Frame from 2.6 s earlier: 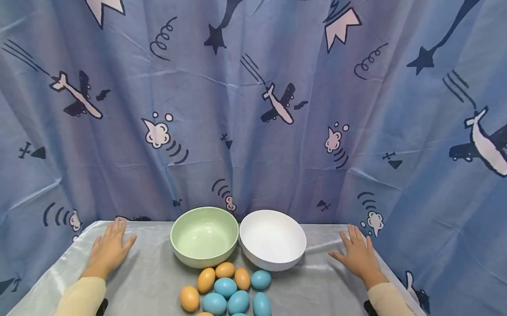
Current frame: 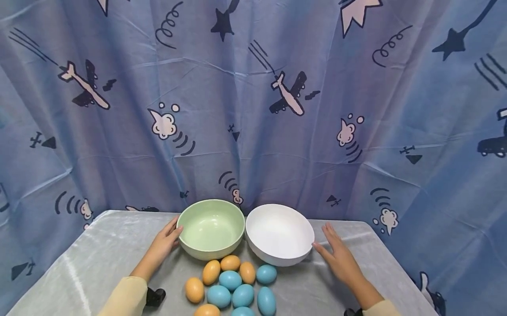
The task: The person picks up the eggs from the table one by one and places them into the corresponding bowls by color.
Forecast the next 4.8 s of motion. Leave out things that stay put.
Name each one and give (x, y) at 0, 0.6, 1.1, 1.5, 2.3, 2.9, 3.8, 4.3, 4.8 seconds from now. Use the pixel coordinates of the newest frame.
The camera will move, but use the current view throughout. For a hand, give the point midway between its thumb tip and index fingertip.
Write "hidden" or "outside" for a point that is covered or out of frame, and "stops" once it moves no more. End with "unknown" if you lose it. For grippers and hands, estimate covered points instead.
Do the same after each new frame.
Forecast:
right hand: (327, 234) (323, 236) (317, 237) (312, 241) (305, 253) (291, 266) (282, 281) (279, 288) (277, 291)

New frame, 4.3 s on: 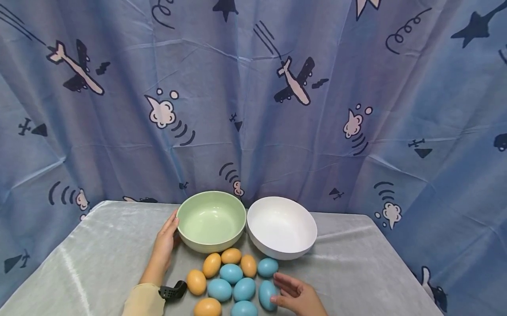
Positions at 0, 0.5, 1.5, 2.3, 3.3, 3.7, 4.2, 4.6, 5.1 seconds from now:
blue egg: (269, 295) (268, 295) (267, 294) (267, 294) (268, 294) (267, 295) (268, 292) (268, 287) (266, 278)
right hand: (281, 283) (279, 286) (274, 287) (274, 289) (275, 288) (275, 288) (275, 285) (276, 279) (274, 271)

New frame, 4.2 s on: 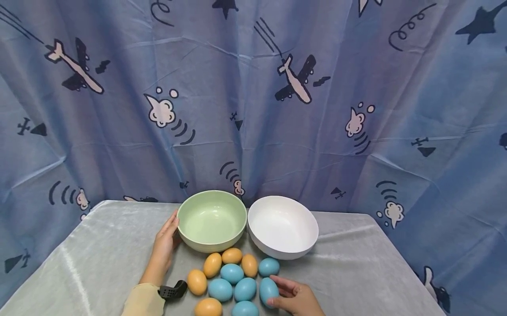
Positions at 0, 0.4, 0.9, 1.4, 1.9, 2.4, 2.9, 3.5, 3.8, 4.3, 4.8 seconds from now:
blue egg: (269, 292) (269, 287) (267, 278) (266, 265) (269, 252) (272, 242) (276, 236) (277, 229) (277, 226) (273, 218) (273, 212)
right hand: (276, 285) (277, 279) (274, 271) (272, 260) (276, 247) (280, 238) (284, 231) (286, 223) (285, 220) (282, 213) (282, 207)

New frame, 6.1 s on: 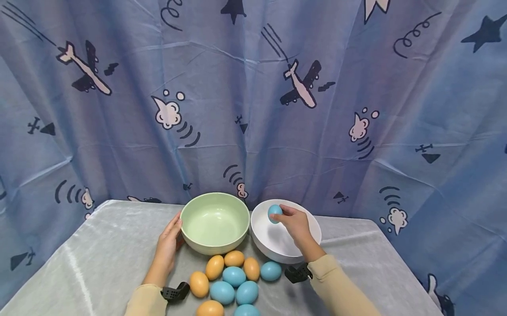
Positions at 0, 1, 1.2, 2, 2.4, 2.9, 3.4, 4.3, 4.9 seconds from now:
blue egg: (275, 214) (270, 222) (269, 224) (269, 229) (269, 228) (269, 230) (269, 230) (283, 227) (283, 227)
right hand: (284, 210) (279, 219) (278, 221) (277, 226) (277, 226) (277, 227) (278, 225) (262, 230) (262, 254)

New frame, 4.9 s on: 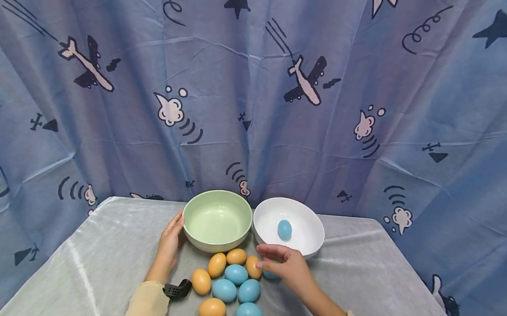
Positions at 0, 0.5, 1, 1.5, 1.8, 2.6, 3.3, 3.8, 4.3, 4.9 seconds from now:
blue egg: (249, 312) (249, 312) (249, 312) (249, 312) (249, 312) outside (257, 292) (264, 268) (271, 249) (277, 232)
right hand: (265, 253) (261, 274) (258, 294) (257, 304) (257, 306) (254, 315) (263, 286) (270, 264) (277, 244) (285, 227)

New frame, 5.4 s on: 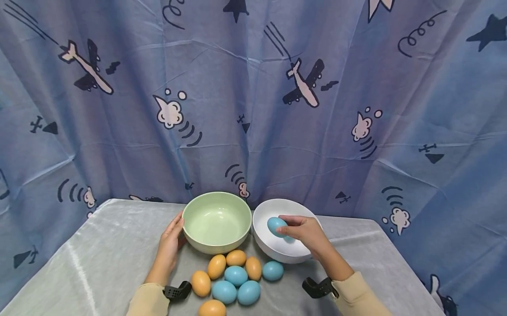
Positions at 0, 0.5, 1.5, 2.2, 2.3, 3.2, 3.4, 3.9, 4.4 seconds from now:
blue egg: (278, 226) (278, 226) (274, 229) (271, 231) (271, 231) (271, 234) stops
right hand: (286, 221) (286, 221) (280, 226) (278, 228) (279, 228) (278, 231) stops

